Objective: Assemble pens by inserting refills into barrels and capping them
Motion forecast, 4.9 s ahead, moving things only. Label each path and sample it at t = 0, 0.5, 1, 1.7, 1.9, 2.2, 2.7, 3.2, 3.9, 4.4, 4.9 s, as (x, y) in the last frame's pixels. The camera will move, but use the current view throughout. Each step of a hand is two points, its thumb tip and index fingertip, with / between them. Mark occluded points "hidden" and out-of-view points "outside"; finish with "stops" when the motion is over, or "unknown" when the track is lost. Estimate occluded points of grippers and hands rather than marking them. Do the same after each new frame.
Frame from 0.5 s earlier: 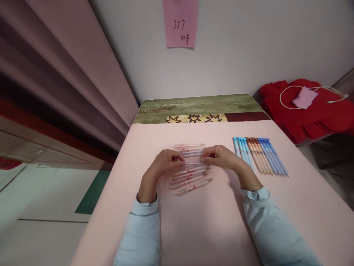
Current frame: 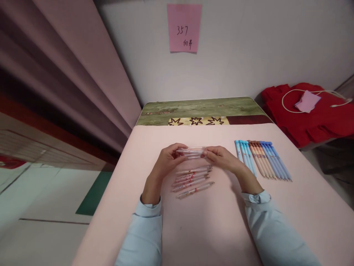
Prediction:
clear pink patterned pen: (194, 170) (194, 170) (194, 170) (194, 170) (194, 170) (194, 170) (194, 170) (193, 165) (194, 151) stops
left hand: (187, 157)/(187, 150) (185, 152)/(184, 155) (185, 152)/(184, 157) (184, 152)/(183, 157) (183, 151)/(183, 155) (182, 152)/(184, 151) (184, 157)/(182, 159) (185, 165)/(186, 165) (187, 155)/(188, 154) stops
right hand: (202, 153)/(203, 160) (203, 156)/(202, 148) (203, 148)/(205, 154) (204, 150)/(205, 153) (204, 152)/(205, 152) (206, 152)/(206, 150) (203, 169)/(204, 168) (202, 161)/(204, 164) (203, 146)/(206, 159) (202, 150)/(201, 152) (202, 155)/(203, 148)

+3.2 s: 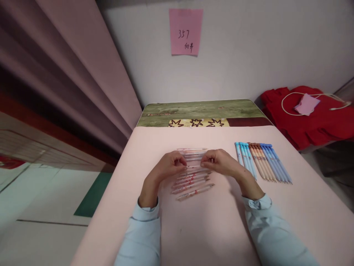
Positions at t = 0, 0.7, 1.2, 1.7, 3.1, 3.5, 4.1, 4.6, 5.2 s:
clear pink patterned pen: hidden (195, 172) (195, 172) (195, 172) (195, 172) (195, 172) (195, 171) (192, 154) (195, 152)
clear pink patterned pen: (194, 167) (194, 153) (193, 153) (195, 152) (194, 153) (194, 155) (194, 158) hidden hidden
left hand: (185, 167)/(186, 167) (188, 157)/(188, 156) (186, 154)/(186, 156) (187, 156)/(187, 156) (185, 156)/(185, 157) (183, 158)/(183, 155) (189, 167)/(188, 167) (188, 157)/(188, 154) (186, 155)/(188, 156)
right hand: (203, 163)/(204, 166) (204, 148)/(206, 161) (202, 152)/(202, 154) (203, 157)/(204, 150) (205, 152)/(210, 160) (207, 157)/(208, 155) (207, 169)/(206, 171) (203, 154)/(202, 159) (202, 157)/(202, 150)

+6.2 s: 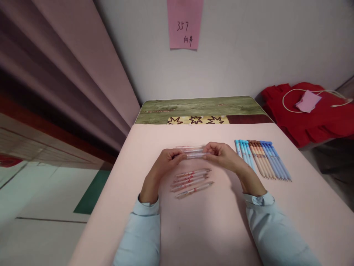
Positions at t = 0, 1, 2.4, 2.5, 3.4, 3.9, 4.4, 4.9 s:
clear pink patterned pen: (191, 177) (191, 177) (193, 152) (193, 152) (194, 151) (193, 151) (195, 152) (194, 156)
left hand: (187, 156)/(185, 162) (185, 164)/(184, 162) (187, 154)/(187, 152) (187, 154)/(187, 152) (185, 153)/(186, 158) (185, 154)/(185, 161) (185, 154)/(180, 163) (183, 157)/(180, 157)
right hand: (202, 157)/(205, 158) (207, 162)/(207, 158) (200, 149)/(205, 163) (201, 149)/(206, 161) (202, 154)/(203, 151) (202, 152)/(208, 162) (204, 158)/(207, 156) (207, 157)/(208, 154)

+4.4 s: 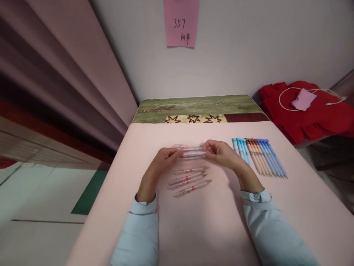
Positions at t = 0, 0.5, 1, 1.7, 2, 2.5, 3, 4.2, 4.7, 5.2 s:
clear pink patterned pen: (188, 180) (188, 180) (188, 180) (188, 180) (188, 180) (188, 180) (188, 180) (188, 180) (192, 161) (190, 153)
clear pink patterned pen: (190, 171) (190, 171) (189, 171) (190, 152) (191, 151) (190, 151) (191, 152) (188, 169) (191, 170) (191, 170)
left hand: (183, 153)/(178, 162) (180, 156)/(178, 156) (182, 153)/(178, 155) (186, 153)/(186, 152) (183, 151)/(183, 154) (183, 150)/(182, 155) (183, 151)/(181, 157) (179, 150)/(177, 154) (189, 163)/(189, 161) (189, 158)/(188, 153)
right hand: (201, 157)/(204, 155) (205, 156)/(206, 152) (202, 169)/(200, 170) (198, 147)/(203, 163) (196, 159)/(198, 148) (198, 152)/(202, 157) (199, 154)/(203, 158) (200, 176)/(197, 175) (203, 174)/(203, 174) (198, 153)/(200, 160)

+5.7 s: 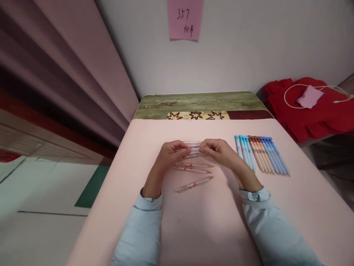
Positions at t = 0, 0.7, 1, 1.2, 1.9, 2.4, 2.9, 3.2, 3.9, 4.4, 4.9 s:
clear pink patterned pen: (193, 171) (193, 171) (193, 171) (193, 171) (193, 171) (193, 170) (195, 156) (190, 149) (192, 148) (193, 147) (195, 147)
clear pink patterned pen: (194, 149) (193, 149) (194, 149) (193, 150) (196, 152) (193, 157) hidden hidden hidden hidden hidden
left hand: (190, 151)/(188, 151) (189, 151)/(184, 159) (189, 150)/(182, 160) (190, 151)/(182, 160) (190, 152)/(184, 160) (184, 147)/(184, 149) (190, 152)/(189, 150) (190, 152)/(189, 148) (188, 149)/(188, 147) (187, 148)/(186, 148) (188, 149)/(186, 149)
right hand: (199, 149)/(202, 155) (200, 149)/(204, 156) (201, 155)/(203, 151) (201, 152)/(206, 157) (206, 157)/(208, 153) (203, 168)/(205, 169) (204, 162)/(206, 164) (202, 146)/(204, 153) (199, 147)/(200, 152) (203, 146)/(207, 153) (200, 152)/(203, 146)

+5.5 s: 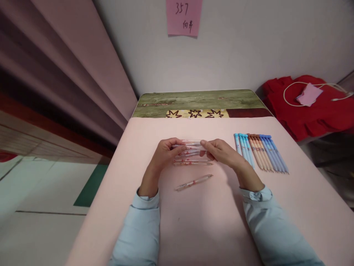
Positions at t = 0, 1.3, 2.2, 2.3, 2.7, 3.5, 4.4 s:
clear pink patterned pen: (194, 183) (191, 183) (191, 147) (191, 146) (191, 146) (192, 146) (193, 151)
clear pink patterned pen: (191, 146) (191, 158) hidden hidden hidden hidden hidden
left hand: (187, 148)/(186, 148) (179, 142)/(177, 146) (185, 144)/(184, 149) (184, 143)/(183, 149) (183, 144)/(181, 149) (184, 145)/(181, 151) (183, 149)/(181, 153)
right hand: (200, 145)/(204, 157) (201, 181)/(200, 180) (198, 146)/(203, 154) (198, 149)/(201, 149) (200, 146)/(204, 149) (201, 147)/(206, 152) (203, 153)/(207, 151)

